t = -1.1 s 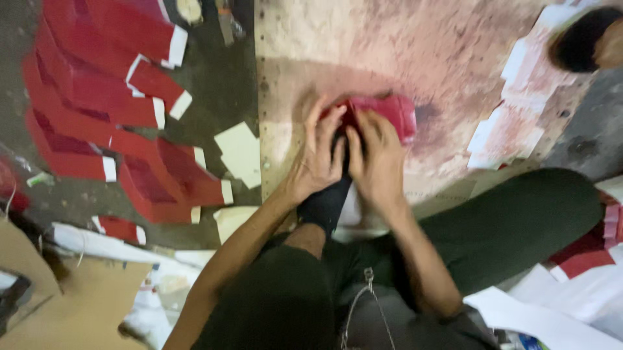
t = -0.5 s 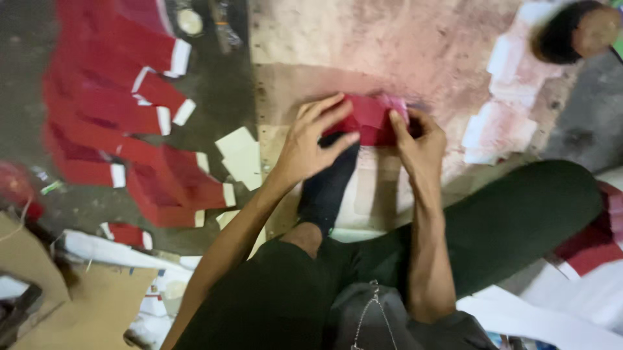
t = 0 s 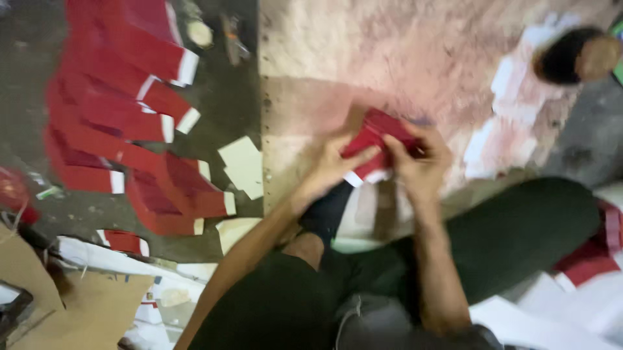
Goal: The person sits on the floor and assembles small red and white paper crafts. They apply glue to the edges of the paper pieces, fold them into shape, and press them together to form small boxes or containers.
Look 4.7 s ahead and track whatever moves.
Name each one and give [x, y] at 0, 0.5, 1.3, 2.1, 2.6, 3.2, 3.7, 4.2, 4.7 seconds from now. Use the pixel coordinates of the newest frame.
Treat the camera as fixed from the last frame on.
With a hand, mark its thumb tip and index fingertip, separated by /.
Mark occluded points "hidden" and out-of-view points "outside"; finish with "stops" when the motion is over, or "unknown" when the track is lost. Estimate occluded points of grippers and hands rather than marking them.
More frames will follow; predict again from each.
red folded paper box with white tabs: [378, 144] [380, 145] [370, 114] [361, 124] [377, 138] [367, 78] [332, 130] [267, 162] [229, 159]
left hand: [373, 137]/[374, 125] [372, 145]/[380, 131] [366, 149]/[352, 92] [355, 120]/[359, 107] [371, 150]/[366, 130] [360, 91]/[348, 75] [327, 139]/[329, 120] [260, 178]/[267, 168] [225, 182]/[222, 167]
right hand: [391, 132]/[405, 110] [404, 127]/[413, 112] [415, 139]/[438, 90] [365, 154]/[393, 109] [421, 128]/[402, 123] [321, 139]/[372, 84] [345, 130]/[355, 103] [261, 153]/[251, 130] [239, 168]/[242, 106]

